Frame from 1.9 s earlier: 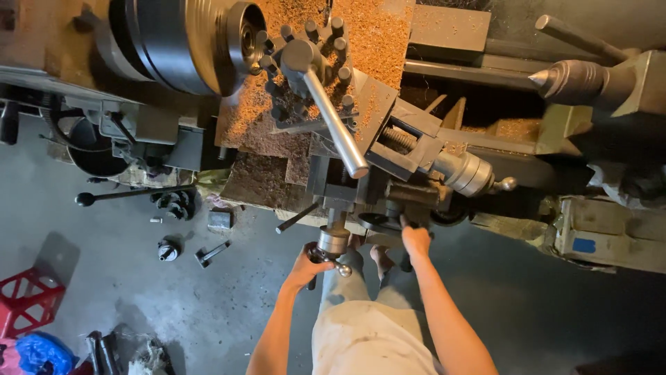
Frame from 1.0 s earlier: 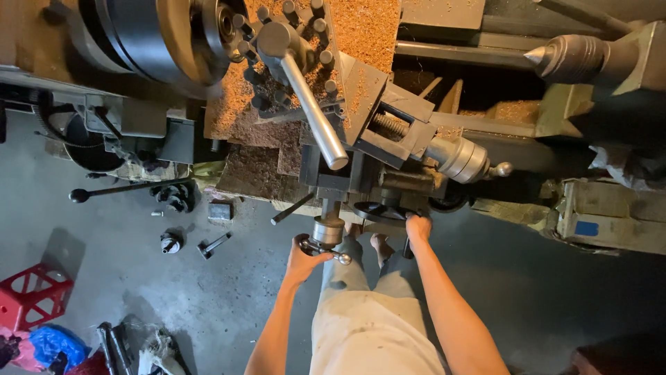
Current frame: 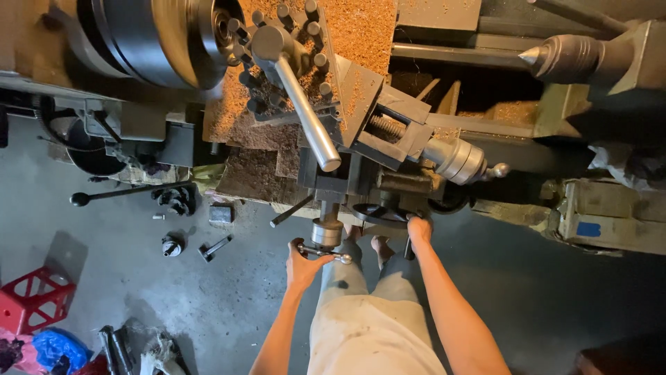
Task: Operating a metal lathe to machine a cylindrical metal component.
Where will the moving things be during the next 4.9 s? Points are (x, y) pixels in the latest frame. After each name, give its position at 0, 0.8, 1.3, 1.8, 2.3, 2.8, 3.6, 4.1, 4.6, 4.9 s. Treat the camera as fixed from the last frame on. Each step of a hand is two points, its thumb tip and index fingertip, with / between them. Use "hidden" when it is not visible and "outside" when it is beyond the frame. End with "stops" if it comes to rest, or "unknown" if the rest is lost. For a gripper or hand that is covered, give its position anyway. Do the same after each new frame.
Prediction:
left hand: (332, 257)/(300, 240) (327, 259)/(287, 239) (347, 262)/(335, 247) (393, 211)/(386, 218) (373, 211)/(376, 218) (379, 211)/(372, 215) (390, 217)/(364, 217) (390, 211)/(378, 218) (376, 209)/(379, 212) (379, 211)/(381, 216)
right hand: (409, 214)/(414, 210) (410, 216)/(409, 208) (410, 225)/(409, 213) (401, 224)/(406, 217) (404, 229)/(409, 215) (391, 225)/(411, 224) (395, 224)/(407, 219) (393, 222)/(411, 225) (400, 226)/(407, 212) (392, 224)/(402, 220)

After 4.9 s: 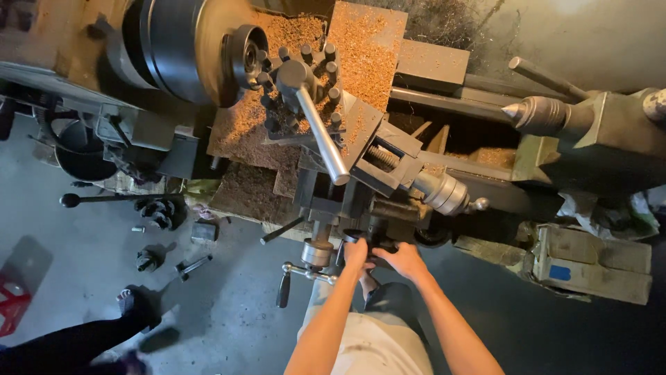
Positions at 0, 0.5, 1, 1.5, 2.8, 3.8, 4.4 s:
left hand: (364, 238)/(365, 244) (366, 241)/(363, 243) (362, 240)/(365, 241) (361, 239)/(364, 244) (338, 282)/(331, 277) (364, 254)/(360, 247) (314, 285)/(305, 259)
right hand: (376, 251)/(385, 248) (368, 248)/(387, 254) (370, 251)/(389, 253) (379, 256)/(386, 250) (375, 252)/(384, 247) (384, 260)/(387, 247) (367, 258)/(396, 264)

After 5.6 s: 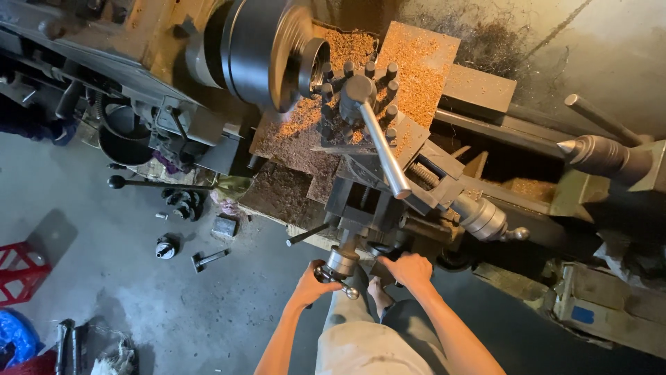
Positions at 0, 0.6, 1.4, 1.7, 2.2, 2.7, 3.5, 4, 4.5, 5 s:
right hand: (379, 259)/(404, 269) (374, 256)/(394, 261) (382, 260)/(403, 269) (401, 266)/(411, 269) (383, 259)/(409, 269) (380, 257)/(407, 266) (379, 253)/(398, 262) (378, 251)/(397, 260) (374, 252)/(392, 259) (416, 255)/(413, 259)

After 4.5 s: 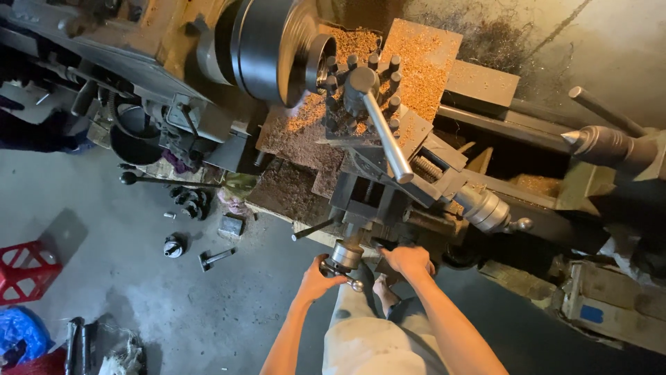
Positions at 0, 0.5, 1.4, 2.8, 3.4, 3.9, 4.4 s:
left hand: (345, 279)/(327, 255) (345, 279)/(325, 256) (399, 270)/(382, 267) (410, 275)/(399, 270) (400, 272)/(380, 268) (406, 269)/(401, 268) (404, 276)/(387, 273)
right hand: (379, 250)/(398, 258) (422, 255)/(420, 260) (416, 264)/(420, 252) (409, 265)/(403, 267) (422, 264)/(418, 258) (412, 267)/(406, 268) (434, 264)/(426, 263)

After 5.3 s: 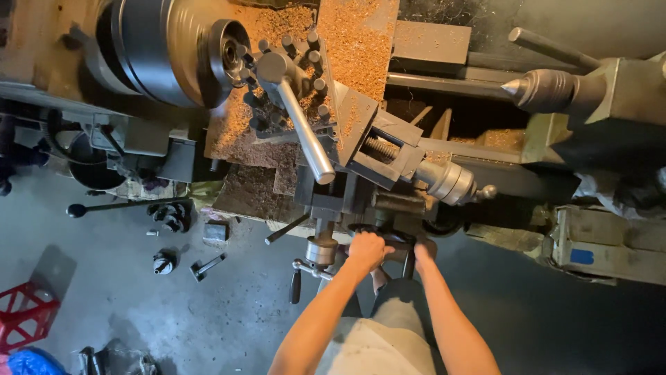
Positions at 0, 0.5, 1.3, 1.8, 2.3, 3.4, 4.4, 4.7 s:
left hand: (396, 252)/(375, 250) (392, 264)/(388, 246) (321, 273)/(301, 254) (380, 246)/(367, 244) (368, 230)/(371, 234) (362, 227)/(361, 231) (367, 227)/(363, 231) (382, 229)/(360, 230)
right hand: (418, 231)/(411, 236) (412, 237)/(410, 233) (403, 245)/(409, 236) (390, 243)/(397, 240) (386, 244)/(403, 245) (396, 246)/(404, 238) (393, 241)/(399, 229) (385, 236)/(397, 233)

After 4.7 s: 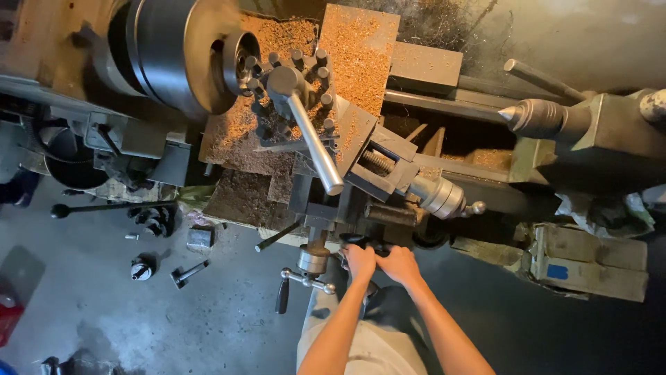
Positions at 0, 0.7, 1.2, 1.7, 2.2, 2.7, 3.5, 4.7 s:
left hand: (369, 247)/(348, 246) (363, 242)/(359, 246) (370, 249)/(349, 238) (299, 273)/(284, 260) (309, 280)/(294, 267) (319, 286)/(305, 267) stops
right hand: (373, 254)/(385, 251) (386, 260)/(394, 242) (380, 255)/(387, 248) (377, 256)/(387, 249) (372, 257)/(394, 257) (368, 254)/(393, 254) (363, 253)/(390, 259) (352, 249)/(376, 251)

